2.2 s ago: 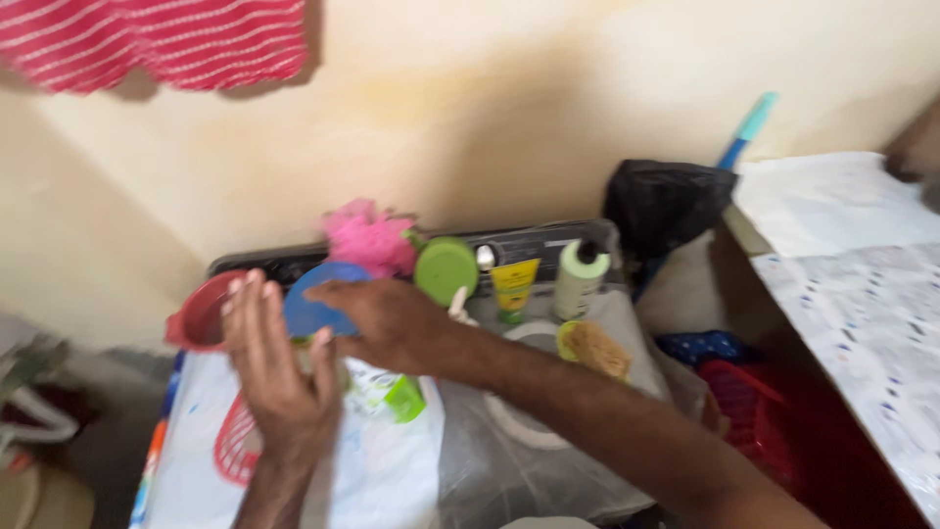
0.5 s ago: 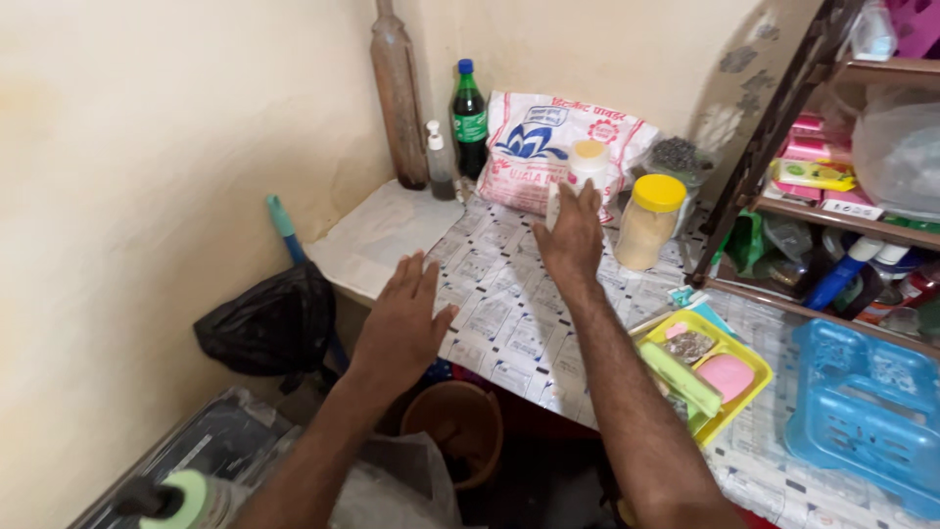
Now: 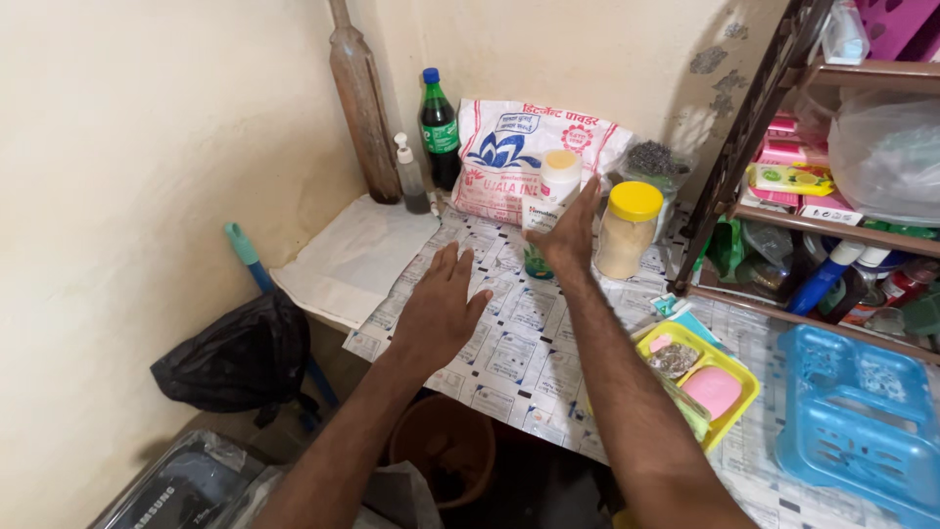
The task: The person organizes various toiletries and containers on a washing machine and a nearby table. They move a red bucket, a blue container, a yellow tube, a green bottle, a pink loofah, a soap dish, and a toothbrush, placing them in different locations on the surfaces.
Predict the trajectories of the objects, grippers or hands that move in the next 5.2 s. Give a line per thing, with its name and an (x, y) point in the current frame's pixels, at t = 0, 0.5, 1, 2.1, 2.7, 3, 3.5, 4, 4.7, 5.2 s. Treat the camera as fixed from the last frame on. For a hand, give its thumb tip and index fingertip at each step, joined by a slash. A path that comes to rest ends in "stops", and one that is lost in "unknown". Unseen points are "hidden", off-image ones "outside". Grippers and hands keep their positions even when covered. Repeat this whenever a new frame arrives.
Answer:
white shampoo bottle with peach cap: (560, 173) (551, 177) (517, 195) outside outside outside outside outside outside outside
white and green Himalaya face wash tube: (540, 232) (538, 231) (511, 243) outside outside outside outside outside outside outside
left hand: (487, 294)/(465, 251) (459, 307)/(436, 269) (447, 318)/(418, 280) outside outside outside outside outside outside outside
right hand: (523, 234)/(602, 178) (524, 236)/(566, 198) (497, 244)/(532, 216) outside outside outside outside outside outside outside

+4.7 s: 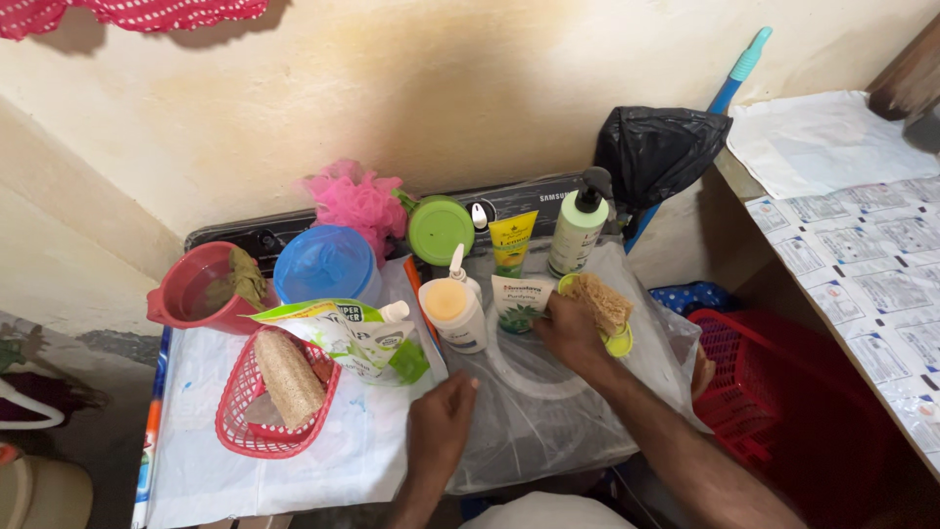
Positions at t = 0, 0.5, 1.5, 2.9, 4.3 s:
white and green Himalaya face wash tube: (520, 303) (501, 314) stops
clear jar with yellow lid: outside outside outside outside (683, 335)
left hand: (482, 386)/(463, 368) (597, 348)/(566, 275) (802, 339)/(801, 261) outside (682, 386)/(680, 293)
right hand: (535, 320)/(532, 300) (580, 295)/(600, 246) (799, 334)/(861, 294) outside (703, 358)/(750, 322)

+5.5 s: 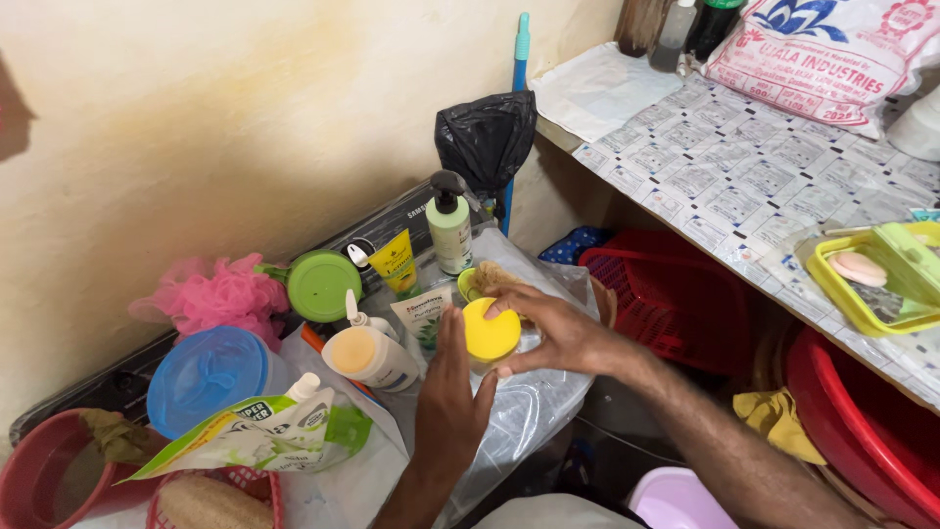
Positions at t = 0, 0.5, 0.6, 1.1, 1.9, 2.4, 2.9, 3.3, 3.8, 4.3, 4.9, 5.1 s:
yellow soap dish with soaps: (886, 275) (886, 275) (886, 275) (886, 275) (913, 313) (909, 322) (906, 320) (911, 319) (904, 314) stops
white toothbrush: (889, 249) (889, 249) (889, 249) (889, 249) (889, 249) (889, 249) (889, 249) (889, 249) (889, 249) (875, 248) (871, 237) (916, 206)
teal toothpaste tube: outside outside outside outside outside outside outside outside outside (900, 273) (909, 267) outside
left hand: (497, 373)/(453, 313) (561, 306)/(545, 249) (602, 311)/(589, 251) (734, 330)/(736, 270) (814, 318)/(790, 280) (819, 326)/(811, 296) (797, 308)/(794, 276) (835, 321)/(830, 293) (804, 315)/(798, 277) (797, 271)/(806, 247) (811, 264)/(805, 266) (851, 247)/(846, 246)
right hand: (501, 368)/(491, 312) (561, 301)/(573, 255) (602, 302)/(619, 260) (773, 309)/(808, 278) (896, 354)/outside (847, 364)/outside (847, 368)/outside (869, 378)/outside outside (924, 291)/outside outside outside

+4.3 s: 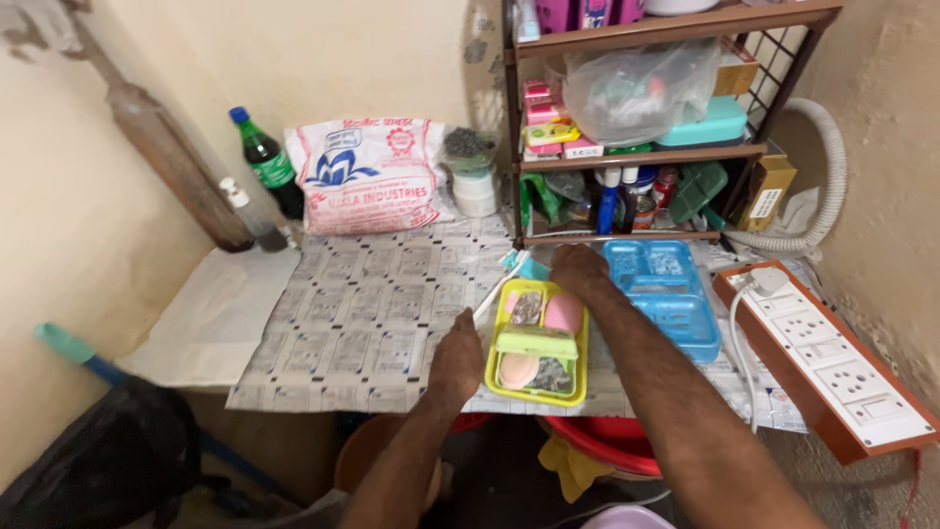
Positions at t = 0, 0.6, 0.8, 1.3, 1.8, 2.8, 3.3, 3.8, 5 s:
white toothbrush: (496, 291) (491, 280) (487, 257) (518, 169) (548, 90) outside outside outside hidden
teal toothpaste tube: (535, 269) (533, 265) (533, 245) (505, 173) (568, 9) outside outside outside hidden
left hand: (472, 339)/(465, 312) (478, 320)/(478, 322) (482, 306)/(481, 302) (540, 256)/(544, 260) (524, 165)/(528, 172) outside outside outside outside
right hand: (554, 272)/(565, 258) (561, 270)/(560, 265) (558, 254)/(560, 253) (514, 202)/(531, 197) (557, 58)/outside outside outside outside outside

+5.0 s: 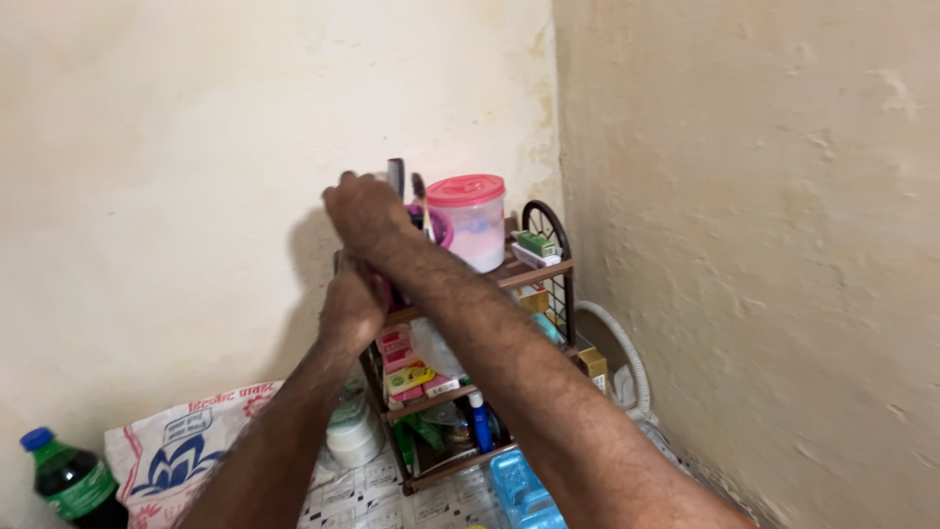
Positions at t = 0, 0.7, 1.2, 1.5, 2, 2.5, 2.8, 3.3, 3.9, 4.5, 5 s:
yellow soap dish with soaps: outside outside outside outside outside outside outside (528, 494) outside hidden hidden
left hand: (376, 273)/(359, 245) (363, 339)/(331, 302) (393, 493)/(363, 450) outside outside outside outside outside/(483, 528) outside unknown
right hand: (352, 229)/(346, 203) (373, 243)/(360, 173) (424, 515)/(415, 454) outside outside outside outside/(511, 522) (591, 525)/(571, 466) outside unknown

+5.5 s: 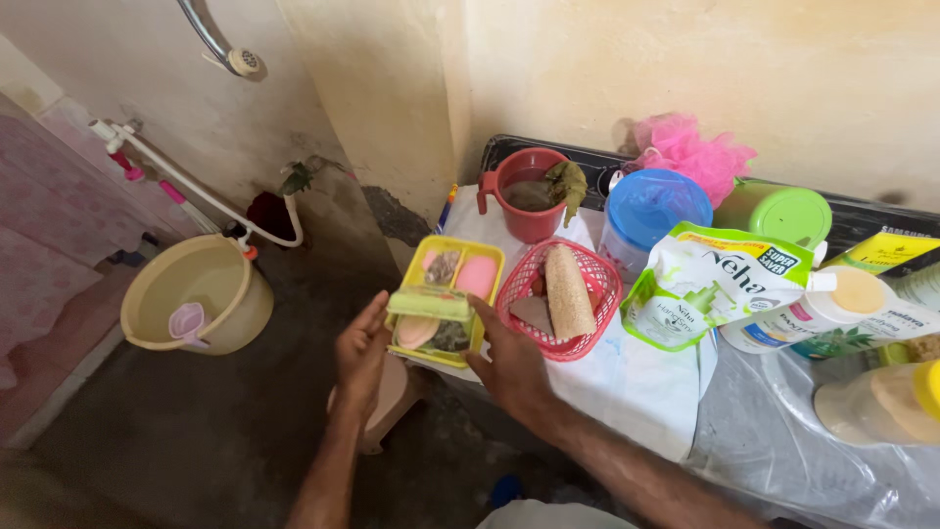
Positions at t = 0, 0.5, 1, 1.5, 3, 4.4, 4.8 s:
yellow soap dish with soaps: (442, 301) (456, 298) (480, 295) (509, 291) hidden hidden hidden
red plastic basket with natural loofah: (558, 298) (558, 298) (572, 298) (608, 297) hidden hidden hidden
left hand: (391, 322)/(383, 294) (414, 324)/(410, 299) (438, 317)/(433, 290) (469, 281)/(462, 255) unknown
right hand: (465, 357)/(476, 292) (488, 346)/(485, 298) (559, 366)/(552, 346) (545, 320)/(548, 270) unknown

